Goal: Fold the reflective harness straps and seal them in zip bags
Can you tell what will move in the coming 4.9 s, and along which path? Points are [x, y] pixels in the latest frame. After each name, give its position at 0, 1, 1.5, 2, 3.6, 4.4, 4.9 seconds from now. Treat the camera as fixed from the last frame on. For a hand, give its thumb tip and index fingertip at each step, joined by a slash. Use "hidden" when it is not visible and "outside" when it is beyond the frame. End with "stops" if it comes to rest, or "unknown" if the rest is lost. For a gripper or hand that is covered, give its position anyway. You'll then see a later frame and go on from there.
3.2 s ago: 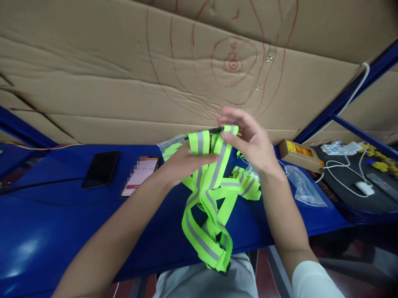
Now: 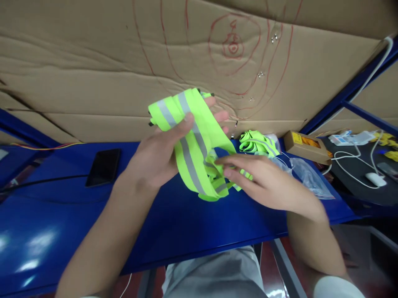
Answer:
neon green reflective harness: [196, 141] [202, 150] [211, 164] [218, 154] [228, 150] [215, 162] [225, 156]
left hand: [197, 114]/[211, 101] [214, 137]/[225, 124] [227, 176]/[229, 182] [231, 169]/[241, 160] [241, 180]/[243, 168] [228, 180]/[226, 169] [237, 182]/[238, 170]
right hand: [222, 174]/[215, 169] [244, 136]/[241, 109] [212, 172]/[200, 149] unknown

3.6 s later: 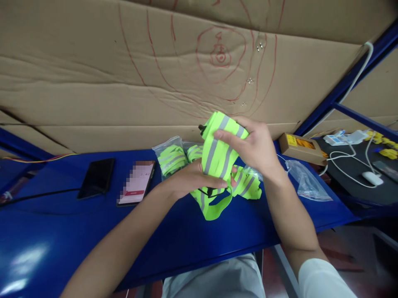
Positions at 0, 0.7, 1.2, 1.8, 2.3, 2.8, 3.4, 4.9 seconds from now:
neon green reflective harness: [218, 157] [205, 170] [214, 164] [216, 155] [207, 160] [204, 150] [224, 131] [214, 220]
left hand: [232, 187]/[235, 174] [218, 189]/[218, 176] [227, 190]/[229, 177] [221, 177]/[218, 173] [211, 176]/[205, 170] [215, 169]/[213, 157] [193, 135]/[195, 124] [203, 231]/[237, 230]
right hand: [212, 133]/[217, 134] [195, 167]/[192, 153] [204, 148]/[204, 132] [215, 129]/[208, 136] [208, 132]/[207, 133] [196, 156]/[201, 129] [224, 117]/[228, 112] unknown

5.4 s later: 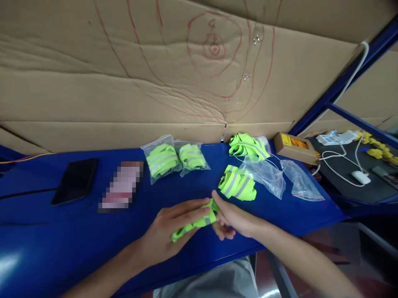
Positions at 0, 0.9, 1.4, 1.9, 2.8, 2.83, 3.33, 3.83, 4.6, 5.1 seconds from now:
neon green reflective harness: [198, 220] [174, 199] [197, 230] [192, 214] [180, 194] [179, 194] [200, 192] [192, 178] [190, 191] [195, 217]
clear zip bag: [266, 175] [266, 175] [227, 176] [211, 175] [203, 172] [203, 172] [206, 170] [194, 180] [191, 195] [194, 208]
left hand: [195, 221]/[209, 209] [171, 191]/[178, 177] [198, 227]/[202, 206] [196, 210]/[192, 191] [180, 190]/[176, 183] [178, 189]/[175, 184] [180, 218]/[183, 199] [190, 199]/[190, 183] [175, 198]/[200, 211] [176, 195]/[195, 181]
right hand: [216, 190]/[214, 220] [288, 188]/[278, 184] [237, 190]/[230, 182] [210, 197]/[201, 189] [191, 228]/[193, 215] [191, 227]/[196, 212] [196, 210]/[200, 201] [195, 220]/[208, 184] [205, 214]/[210, 184] [201, 183]/[204, 174]

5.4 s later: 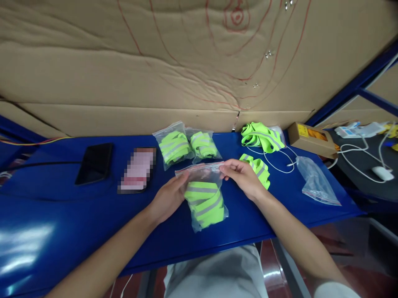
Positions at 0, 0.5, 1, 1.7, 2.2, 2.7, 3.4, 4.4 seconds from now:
neon green reflective harness: [205, 203] [202, 206] [207, 216] [210, 228] [212, 236] [213, 253] [211, 178] [234, 140]
clear zip bag: [204, 195] [202, 198] [207, 207] [210, 221] [212, 228] [214, 242] [216, 170] [235, 138]
neon green reflective harness: [257, 171] [257, 171] [257, 171] [257, 171] [257, 171] [257, 171] [257, 171] [249, 198]
left hand: [191, 169]/[204, 167] [188, 168]/[202, 163] [193, 175]/[207, 168] [202, 186]/[212, 176] [214, 203]/[219, 179] [223, 224]/[230, 207] [213, 181]/[206, 166] [235, 241]/[245, 214]
right hand: [220, 167]/[219, 168] [220, 169]/[224, 174] [216, 178]/[219, 178] [214, 192]/[217, 191] [211, 197]/[214, 197] [207, 209]/[205, 207] [269, 149]/[258, 146] [257, 236]/[249, 220]

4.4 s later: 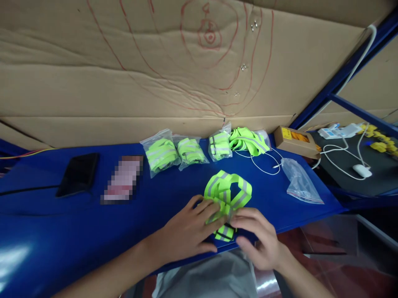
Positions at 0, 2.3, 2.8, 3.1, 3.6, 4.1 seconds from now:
neon green reflective harness: [227, 201] [192, 218] [194, 213] [199, 209] [224, 197] [223, 202]
right hand: [237, 239]/[228, 223] [249, 170]/[248, 168] [251, 169]/[251, 167] [254, 168]/[253, 165] [206, 238]/[204, 196] [220, 219]/[211, 198]

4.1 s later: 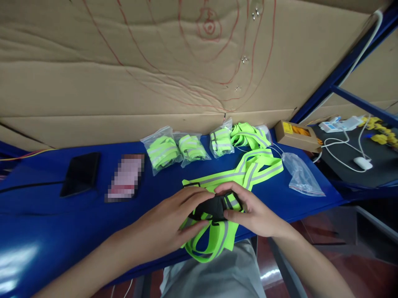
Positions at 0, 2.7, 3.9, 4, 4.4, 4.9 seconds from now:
neon green reflective harness: [227, 197] [228, 194] [214, 197] [213, 198] [201, 204] [187, 212]
left hand: [204, 218]/[216, 197] [145, 136]/[144, 125] [206, 176]/[204, 168] [205, 175]/[205, 168] [197, 184]/[199, 183] [183, 174]/[179, 163]

